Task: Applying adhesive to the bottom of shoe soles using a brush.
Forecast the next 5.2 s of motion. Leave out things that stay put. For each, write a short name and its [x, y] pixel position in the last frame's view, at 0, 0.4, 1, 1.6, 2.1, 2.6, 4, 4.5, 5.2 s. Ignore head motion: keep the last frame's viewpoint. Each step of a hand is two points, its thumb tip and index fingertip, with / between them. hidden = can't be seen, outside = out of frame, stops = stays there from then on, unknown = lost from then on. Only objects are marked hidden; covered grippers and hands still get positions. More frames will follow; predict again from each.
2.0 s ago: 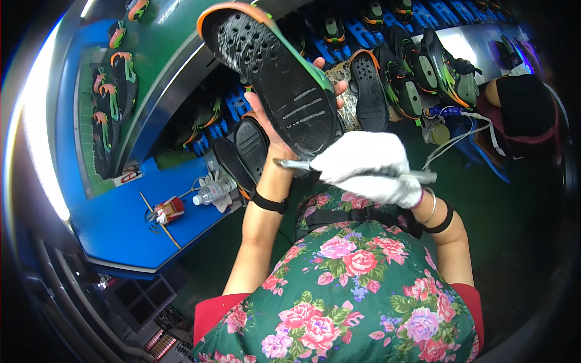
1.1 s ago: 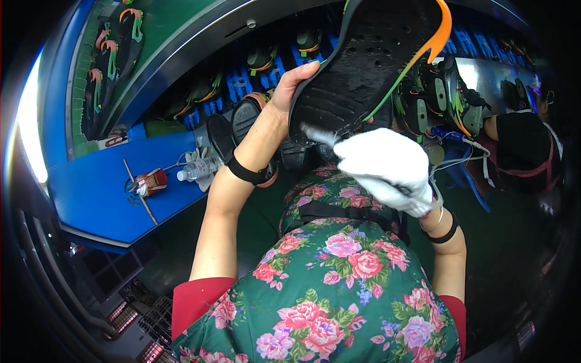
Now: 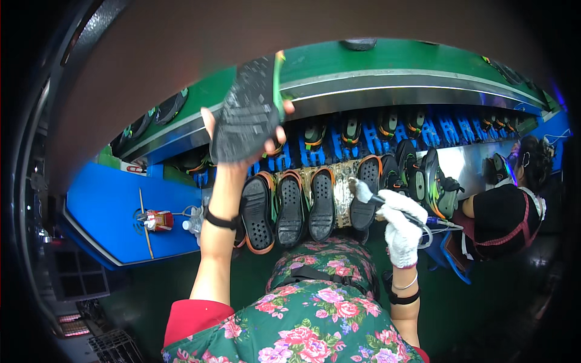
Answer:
glue brush with feed tube: [386, 205] [378, 212] [400, 211] [361, 210] [379, 202] [383, 182] [338, 206] [334, 204] [335, 228]
black shoe sole with orange-green rim: hidden hidden [319, 62] [311, 226] [346, 216] [348, 206] [322, 184] [314, 181] [318, 168]
left hand: [195, 108]/[272, 87] [287, 86]/[274, 64] [269, 80]/[259, 69] [313, 164]/[321, 173] [316, 176]/[364, 204] [302, 187]/[361, 192] [274, 176]/[334, 168] [270, 166]/[331, 163] [267, 159]/[342, 161]
right hand: [387, 211]/[386, 205] [376, 214]/[375, 201] [404, 213]/[401, 204] [359, 218]/[359, 205] [383, 213]/[383, 200] [376, 194]/[378, 180] [341, 223]/[334, 208] [334, 234]/[323, 219] [335, 248]/[329, 243]

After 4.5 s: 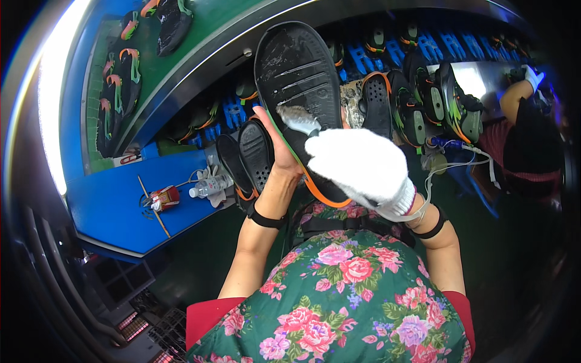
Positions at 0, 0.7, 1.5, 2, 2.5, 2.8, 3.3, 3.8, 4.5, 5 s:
glue brush with feed tube: [325, 139] [330, 168] [347, 180] [347, 177] [347, 176] [352, 178] [354, 185] [359, 176] [355, 191] [360, 192]
black shoe sole with orange-green rim: [302, 113] [298, 98] [292, 93] [292, 86] [294, 85] [294, 84] [295, 80] [299, 82] [349, 111] [346, 115]
left hand: [246, 110]/[319, 89] [234, 104]/[327, 84] [218, 111]/[326, 90] [215, 104]/[327, 72] [221, 104]/[328, 75] [220, 102]/[329, 72] [218, 103]/[328, 67] [229, 92]/[329, 67] [279, 77]/[365, 98] [299, 68]/[366, 97]
right hand: [333, 175]/[313, 160] [336, 193]/[324, 189] [348, 197]/[346, 191] [346, 195]/[344, 191] [345, 195]/[346, 188] [354, 192]/[352, 187] [356, 200]/[348, 192] [361, 190]/[359, 184] [355, 208]/[344, 200] [361, 199]/[356, 195]

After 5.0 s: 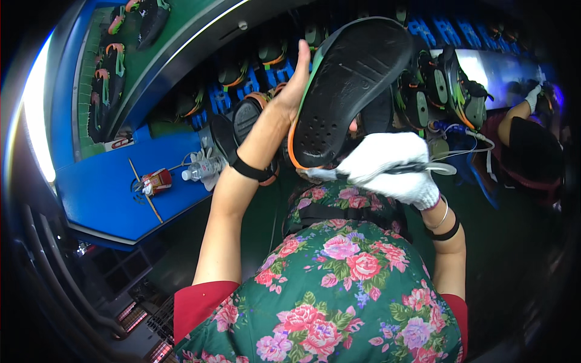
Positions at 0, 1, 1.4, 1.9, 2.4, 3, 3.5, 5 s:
glue brush with feed tube: [359, 172] [340, 97] [337, 116] [370, 131] [365, 128] [337, 92] [338, 90] [339, 141]
black shoe sole with orange-green rim: [343, 91] [312, 124] [326, 110] [340, 112] [326, 92] [341, 104] [318, 93] [283, 51]
left hand: [293, 42]/[365, 73] [288, 79]/[333, 96] [299, 105]/[325, 97] [325, 121]/[347, 119] [280, 110]/[345, 80] [309, 124]/[352, 110] [284, 112]/[335, 98] [244, 64]/[329, 32]
right hand: [359, 180]/[354, 176] [350, 111]/[343, 103] [352, 129]/[342, 122] [374, 148]/[368, 143] [369, 147]/[363, 139] [348, 133]/[320, 116] [352, 124]/[332, 104] [344, 159]/[334, 151]

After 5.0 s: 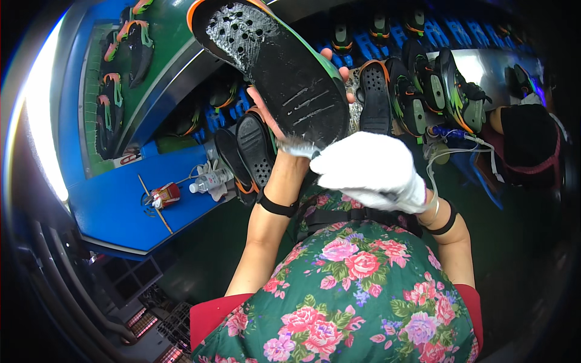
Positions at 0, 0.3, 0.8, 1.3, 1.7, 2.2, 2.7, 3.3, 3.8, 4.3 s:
glue brush with feed tube: [331, 162] [335, 165] [344, 177] [341, 169] [357, 79] [383, 114] [404, 123] [444, 121] [403, 129] [363, 124]
black shoe sole with orange-green rim: [277, 73] [285, 72] [312, 78] [328, 72] [333, 99] [168, 43] hidden hidden hidden hidden
black shoe sole with orange-green rim: hidden hidden hidden hidden hidden hidden hidden outside [301, 151] [334, 155]
left hand: [241, 88]/[320, 50] [241, 87]/[331, 56] [249, 90]/[332, 68] [268, 85]/[329, 70] [303, 105]/[345, 95] [144, 69]/[171, 23] outside [243, 9]/[238, 4] [241, 96]/[251, 93] [287, 139]/[353, 136]
right hand: [337, 177]/[326, 172] [340, 189]/[332, 184] [354, 194]/[343, 184] [348, 189]/[345, 182] [366, 104]/[358, 97] [393, 125]/[389, 109] [410, 127]/[404, 112] [450, 126]/[445, 113] [420, 137]/[420, 119] [368, 138]/[361, 118]

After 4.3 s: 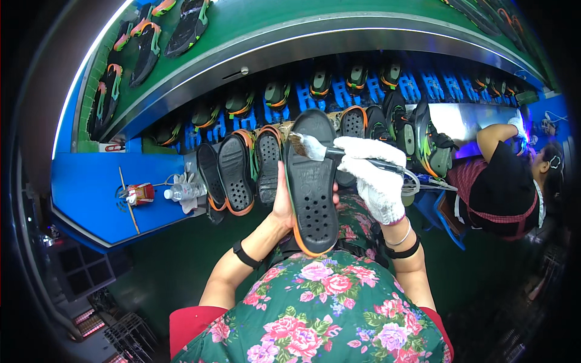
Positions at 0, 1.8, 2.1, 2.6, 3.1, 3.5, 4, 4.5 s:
glue brush with feed tube: [345, 154] [314, 163] [313, 172] [310, 190] [320, 185] [319, 189] [327, 190] [333, 193]
black shoe sole with orange-green rim: [312, 181] [288, 146] [284, 141] [277, 127] [269, 120] [267, 113] [268, 107] [279, 110]
left hand: [272, 161]/[332, 167] [246, 144]/[306, 133] [237, 136]/[310, 134] [230, 129]/[305, 120] [216, 127]/[297, 108] [211, 127]/[300, 113] [214, 119]/[300, 95] [221, 117]/[307, 94]
right hand: [347, 166]/[344, 149] [315, 192]/[302, 181] [316, 195]/[306, 187] [315, 208]/[304, 199] [323, 204]/[315, 195] [322, 205]/[319, 200] [330, 205]/[326, 198] [331, 206]/[330, 200]

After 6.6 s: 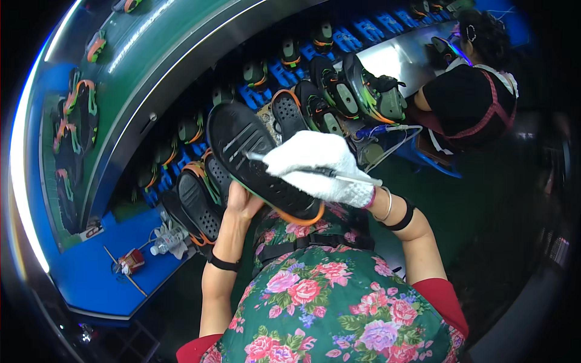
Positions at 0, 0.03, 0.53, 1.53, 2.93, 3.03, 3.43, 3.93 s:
glue brush with feed tube: [295, 167] [297, 169] [293, 177] [253, 159] [264, 178] [264, 191] [274, 199] [277, 188]
black shoe sole with orange-green rim: [261, 165] [263, 163] [254, 152] [257, 147] [214, 121] [213, 120] [209, 123] [235, 121]
left hand: [243, 161]/[265, 154] [247, 162]/[269, 155] [205, 181]/[244, 150] [221, 172]/[265, 151] [194, 144]/[243, 103] [192, 144]/[246, 101] [180, 152]/[239, 98] [188, 139]/[258, 98]
right hand: [291, 177]/[279, 169] [291, 180]/[279, 172] [291, 188]/[283, 182] [274, 183]/[254, 177] [275, 200]/[260, 198] [273, 209]/[261, 206] [283, 211]/[277, 206] [288, 204]/[272, 203]

